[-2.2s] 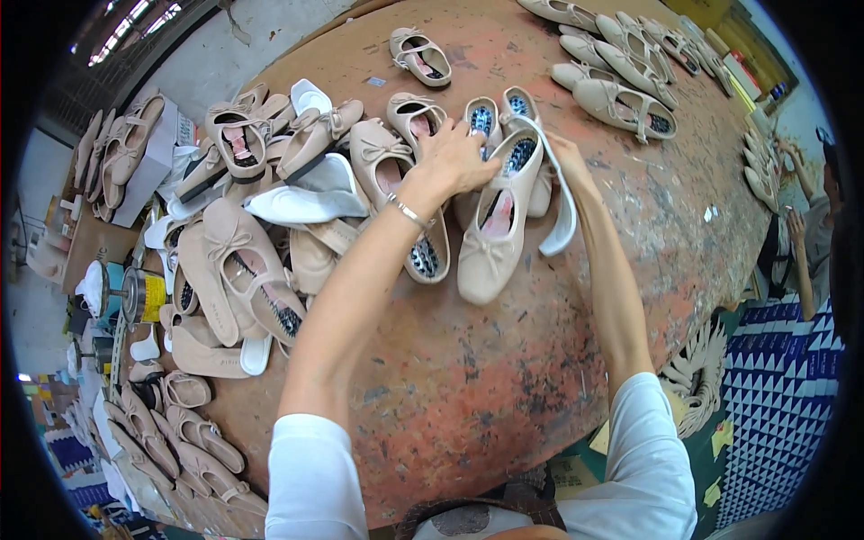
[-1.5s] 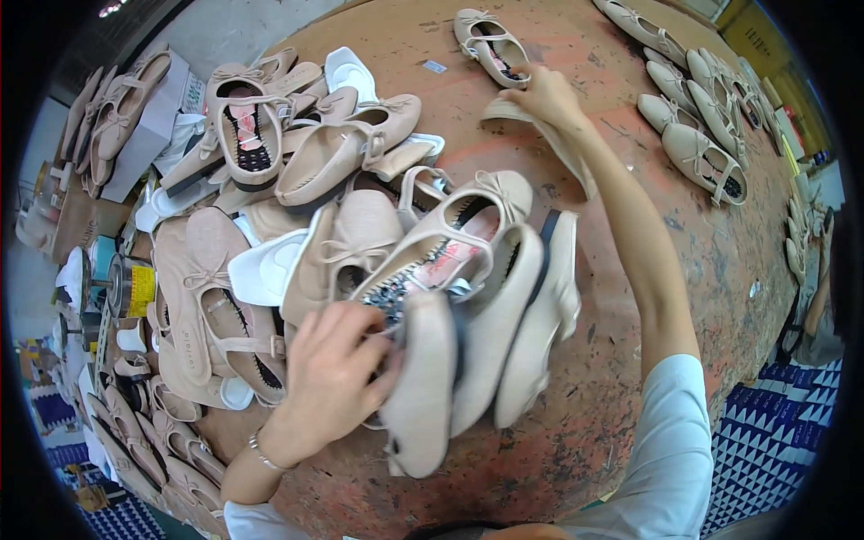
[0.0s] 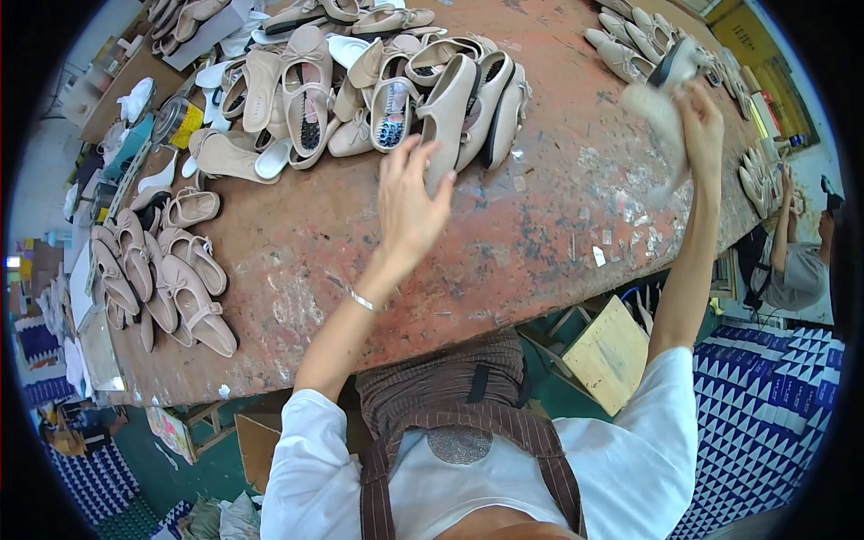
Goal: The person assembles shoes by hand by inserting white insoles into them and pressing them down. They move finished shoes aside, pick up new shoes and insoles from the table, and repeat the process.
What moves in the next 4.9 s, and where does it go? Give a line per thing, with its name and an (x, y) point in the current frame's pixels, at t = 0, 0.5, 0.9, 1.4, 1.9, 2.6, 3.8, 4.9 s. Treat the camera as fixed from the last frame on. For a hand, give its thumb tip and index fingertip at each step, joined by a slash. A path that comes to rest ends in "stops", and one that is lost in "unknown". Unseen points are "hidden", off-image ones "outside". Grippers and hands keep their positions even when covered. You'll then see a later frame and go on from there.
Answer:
beige strap shoe with bow: (234, 88) (234, 88) (234, 88) (234, 88) (229, 86) (380, 310) (379, 316) (395, 266)
beige strap shoe with bow: (447, 115) (443, 129) (359, 280) (325, 222) (315, 233) stops
white and beige insole: (664, 135) (546, 170) (532, 224) (494, 248) (477, 251) (455, 293) (425, 304) (398, 272)
left hand: (457, 178)/(441, 144) (453, 162)/(444, 151) (331, 279)/(335, 268) (298, 246)/(287, 212) (230, 107)/(229, 107) (341, 350)/(330, 335) (340, 325)/(336, 322) (441, 337)/(427, 305)
right hand: (677, 102)/(676, 91) (570, 141)/(553, 145) (565, 171)/(547, 167) (514, 207)/(488, 219) (487, 214)/(456, 220) (459, 310)/(434, 301) (391, 338)/(356, 334) (405, 284)/(384, 260)

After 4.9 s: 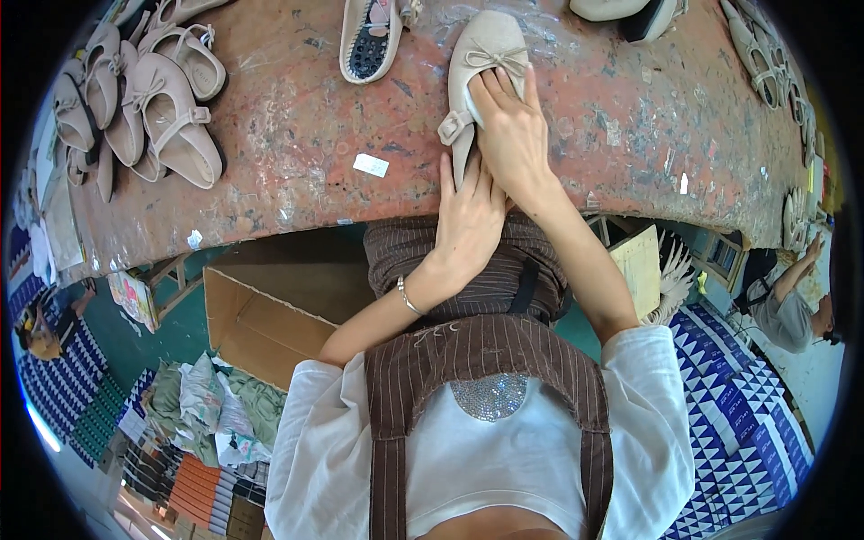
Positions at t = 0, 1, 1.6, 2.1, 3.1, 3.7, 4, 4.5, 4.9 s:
beige strap shoe with bow: (486, 94) (487, 92) (133, 42) stops
beige strap shoe with bow: (373, 35) (373, 35) (373, 35) (447, 142) (436, 154) (439, 133) (436, 102) (442, 96) (453, 91)
white and beige insole: (479, 105) hidden (110, 50) stops
white and beige insole: hidden outside outside (541, 115) (455, 150) (449, 130) (442, 121) (438, 105) (449, 101)
left hand: (505, 200)/(502, 156) (505, 194)/(499, 159) (349, 40)/(317, 14) (381, 173)/(380, 151) (358, 145)/(349, 143) (354, 150)/(351, 154) (467, 199)/(450, 192) (478, 205)/(475, 176) (481, 199)/(475, 170)
right hand: (492, 120)/(478, 82) (488, 100)/(487, 100) unknown

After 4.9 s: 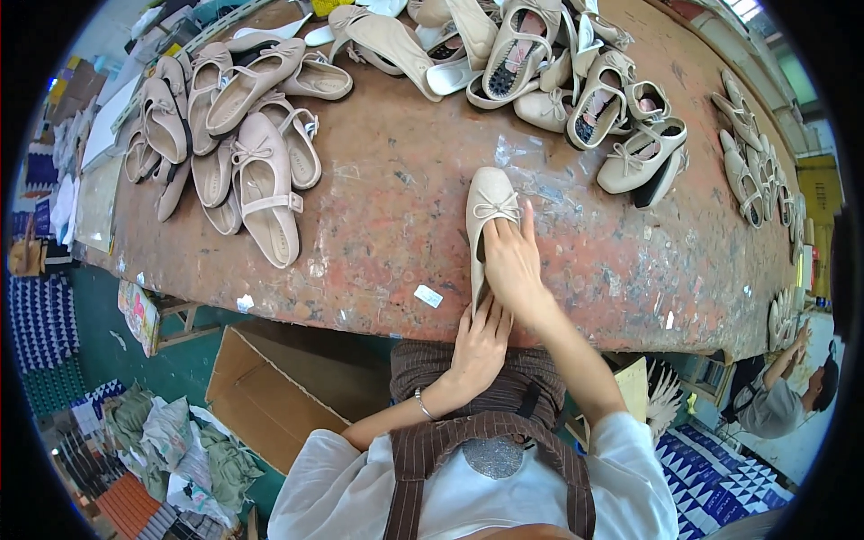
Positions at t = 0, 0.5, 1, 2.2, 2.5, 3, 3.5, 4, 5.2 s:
beige strap shoe with bow: (494, 240) (345, 170) hidden hidden hidden hidden hidden hidden hidden
beige strap shoe with bow: (354, 27) (354, 27) (365, 47) (471, 245) (472, 241) (460, 288) (449, 292) (452, 290) (491, 260)
white and beige insole: (491, 250) (339, 199) hidden hidden hidden hidden hidden hidden hidden
white and beige insole: (394, 49) (389, 47) (547, 84) (730, 362) (661, 326) (513, 299) (464, 293) (472, 292) (489, 266)
white and beige insole: hidden hidden (466, 25) (619, 232) (611, 230) stops
left hand: (504, 334)/(503, 310) (362, 285)/(350, 263) (370, 63)/(345, 66) (588, 257)/(578, 218) (469, 276)/(455, 256) (406, 311)/(374, 287) (405, 294)/(383, 280) (387, 286)/(386, 281) (497, 337)/(494, 308)
right hand: (490, 252)/(486, 236) (429, 71)/(436, 57) (562, 117)/(588, 72) (729, 344)/(728, 319) (687, 302)/(666, 268) (499, 307)/(485, 293) (444, 304)/(433, 296) (448, 312)/(425, 302) (491, 277)/(493, 243)

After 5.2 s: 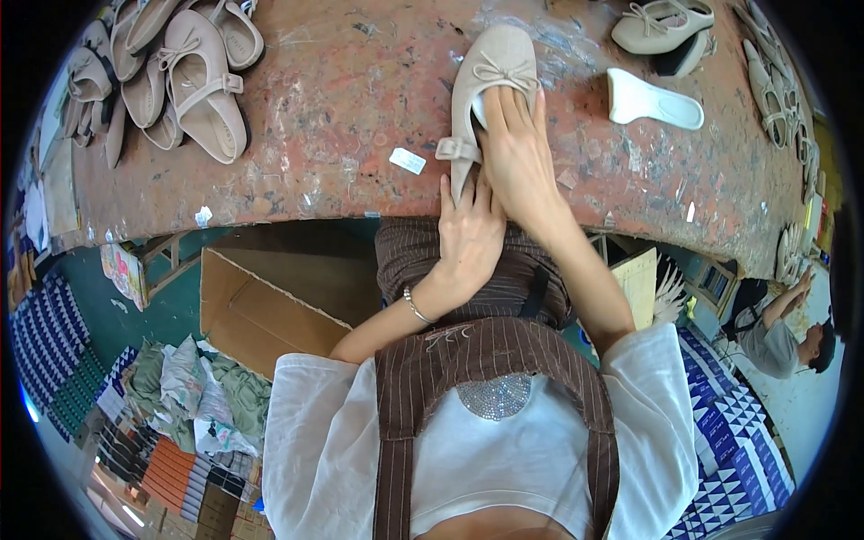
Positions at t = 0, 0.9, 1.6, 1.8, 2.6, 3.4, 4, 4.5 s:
beige strap shoe with bow: hidden hidden hidden hidden (482, 128) (463, 137) (473, 122) (507, 97)
white and beige insole: (653, 101) (653, 101) (650, 133) (676, 144) (564, 154) (488, 140) (486, 122) (517, 154)
left hand: (499, 210)/(494, 175) (478, 202)/(474, 161) unknown
right hand: (490, 135)/(489, 94) (494, 115)/(482, 112) (647, 136)/(664, 129) (663, 155)/(669, 131) (551, 176)/(540, 155) (458, 158)/(439, 142) (509, 129)/(495, 105) (525, 175)/(512, 139)

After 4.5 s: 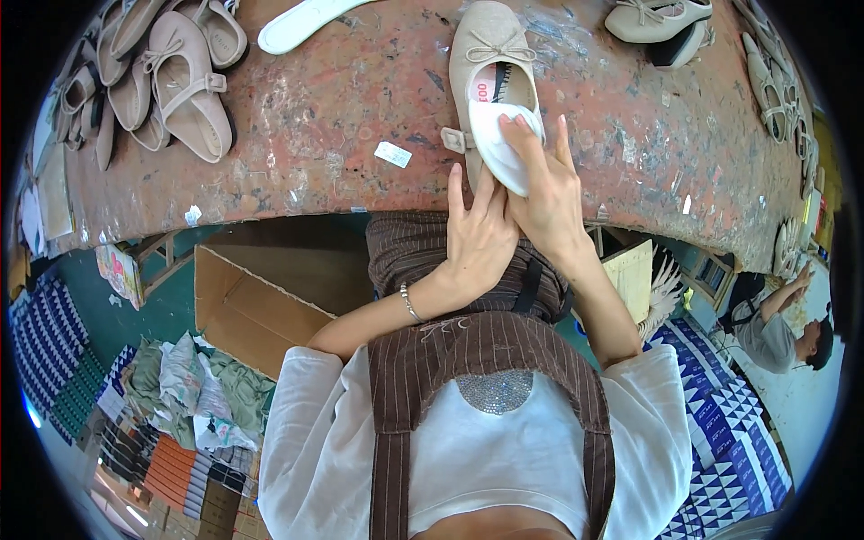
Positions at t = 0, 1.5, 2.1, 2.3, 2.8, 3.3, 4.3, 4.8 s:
beige strap shoe with bow: outside outside outside outside (475, 99) (440, 132) (446, 136) (468, 101)
white and beige insole: (505, 146) (503, 104) hidden hidden hidden hidden hidden hidden
white and beige insole: (308, 20) (308, 20) (371, 2) (421, 14) (662, 170) (509, 129) (467, 133) (473, 97)
left hand: (515, 216)/(512, 177) (515, 191)/(509, 153) unknown
right hand: (514, 167)/(500, 130) (508, 95)/(509, 90) (364, 34)/(345, 14) (463, 32)/(452, 23) (669, 165)/(645, 149) (488, 152)/(473, 137) (428, 170)/(390, 149) (510, 59)/(512, 33)

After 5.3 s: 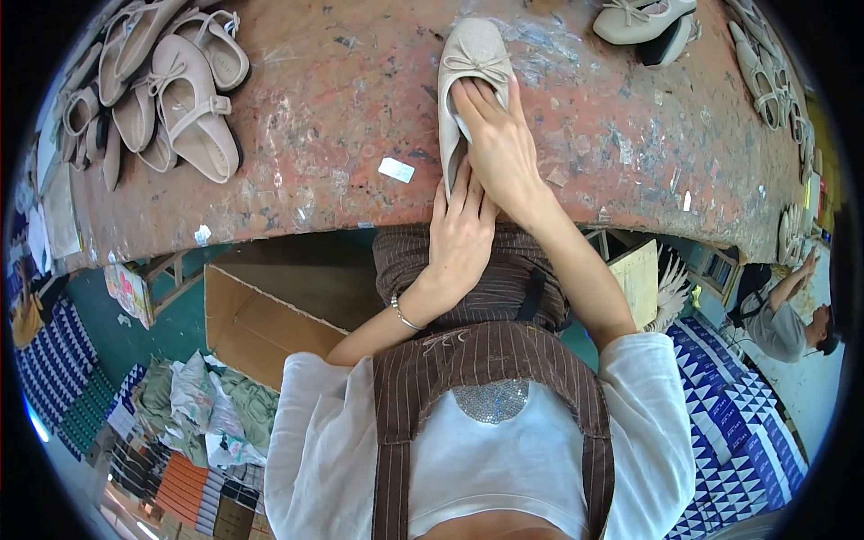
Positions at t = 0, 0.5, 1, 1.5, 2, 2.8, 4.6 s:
beige strap shoe with bow: hidden hidden hidden outside outside outside (468, 155)
white and beige insole: outside outside outside outside outside (507, 45) (379, 56)
white and beige insole: outside outside outside outside outside (566, 95) (489, 160)
right hand: (475, 133)/(463, 102) (472, 132)/(470, 92) (480, 123)/(471, 85) (471, 110)/(471, 106) outside (580, 76)/(555, 22) (453, 166)/(438, 160)

